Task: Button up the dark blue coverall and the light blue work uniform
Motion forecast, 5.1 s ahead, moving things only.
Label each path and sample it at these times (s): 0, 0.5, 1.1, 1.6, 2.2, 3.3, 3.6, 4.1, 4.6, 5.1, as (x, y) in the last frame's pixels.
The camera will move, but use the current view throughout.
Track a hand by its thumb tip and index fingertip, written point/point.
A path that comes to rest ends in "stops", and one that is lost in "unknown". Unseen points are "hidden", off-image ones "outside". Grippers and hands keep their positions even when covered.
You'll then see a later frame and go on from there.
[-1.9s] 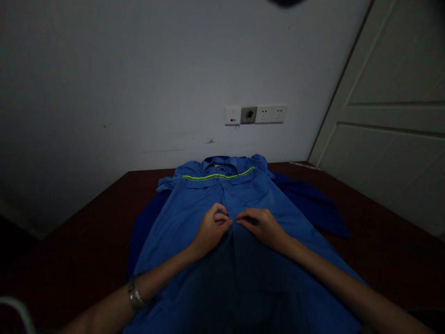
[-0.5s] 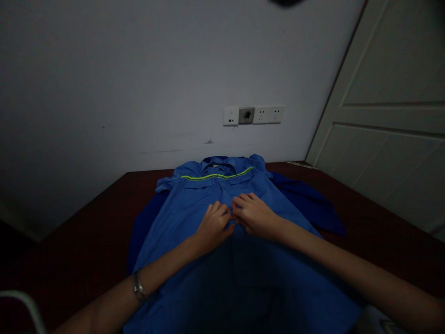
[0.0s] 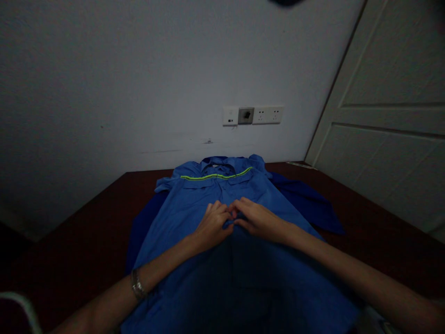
right hand: (239, 221)/(233, 216) (240, 219)/(231, 218) (238, 218)/(236, 213) (241, 220)/(231, 219) (239, 217)/(235, 207) (238, 217)/(243, 209) (240, 220)/(237, 219) (240, 219)/(238, 222) stops

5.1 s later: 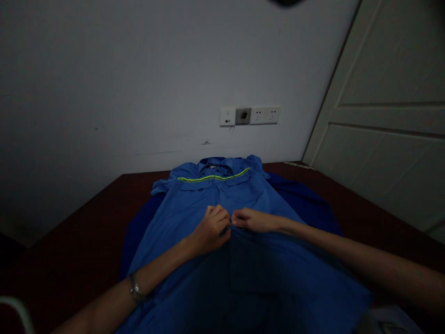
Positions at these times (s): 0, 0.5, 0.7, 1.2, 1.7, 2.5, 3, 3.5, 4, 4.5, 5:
light blue work shirt with neon stripe: (233, 235) (230, 236) (229, 239) (229, 249) stops
left hand: (228, 230)/(229, 231) (225, 233)/(226, 223) (220, 238)/(223, 233) (232, 280)/(232, 276) (256, 286)/(249, 278) (249, 301)/(252, 300) (243, 278)/(243, 270) (242, 276)/(244, 271) (236, 278)/(237, 271) (237, 275)/(235, 271) (237, 273)/(234, 270)
right hand: (233, 224)/(237, 228) (245, 256)/(242, 250) (254, 323)/(242, 287) (257, 248)/(257, 248) (256, 244)/(255, 238) (270, 235)/(267, 227) (257, 244)/(251, 239) (248, 253)/(242, 250) (243, 260)/(239, 260) (243, 262)/(246, 274) (242, 264)/(239, 270)

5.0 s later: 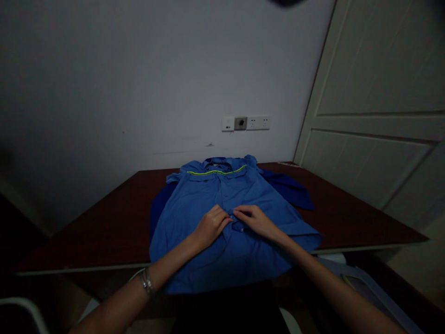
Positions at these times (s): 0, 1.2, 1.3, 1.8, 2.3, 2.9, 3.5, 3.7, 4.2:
right hand: (235, 213)/(234, 220) (238, 209)/(231, 211) (238, 209)/(231, 209) (234, 218)/(232, 210) (237, 223)/(229, 216) (234, 212)/(226, 206) (238, 214)/(225, 212) (233, 210)/(226, 206) (233, 214)/(235, 204)

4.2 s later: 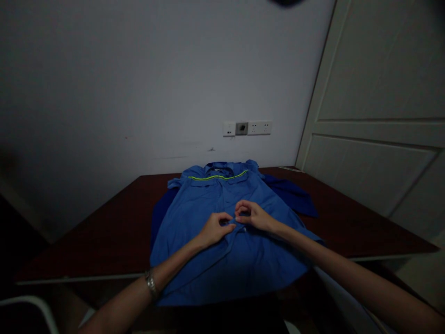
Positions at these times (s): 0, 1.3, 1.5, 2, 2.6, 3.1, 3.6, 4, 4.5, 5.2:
light blue work shirt with neon stripe: (229, 210) (221, 215) (219, 218) (222, 216) stops
left hand: (235, 226)/(236, 225) (194, 195)/(198, 193) (194, 196)/(197, 194) (201, 187)/(202, 188) (201, 189)/(202, 187) (200, 183)/(200, 180) stops
right hand: (236, 221)/(237, 212) (207, 184)/(200, 183) (205, 186)/(199, 183) (204, 182)/(202, 182) (204, 181)/(201, 180) (204, 179)/(201, 178) (203, 178)/(200, 177) (205, 180)/(201, 179) stops

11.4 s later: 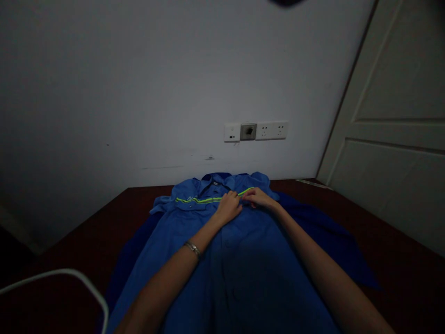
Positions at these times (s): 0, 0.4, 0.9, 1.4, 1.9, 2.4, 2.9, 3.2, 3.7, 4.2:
left hand: (239, 205)/(239, 201) (240, 203)/(239, 203) (239, 200)/(241, 200) (237, 195)/(239, 197) (238, 195)/(239, 195) (238, 192)/(239, 193) (238, 192)/(239, 194) (237, 190)/(239, 195) (236, 195)/(239, 195) (237, 195)/(240, 195)
right hand: (244, 199)/(244, 201) (246, 208)/(247, 213) (246, 205)/(243, 204) (244, 203)/(245, 204) (243, 199)/(243, 199) stops

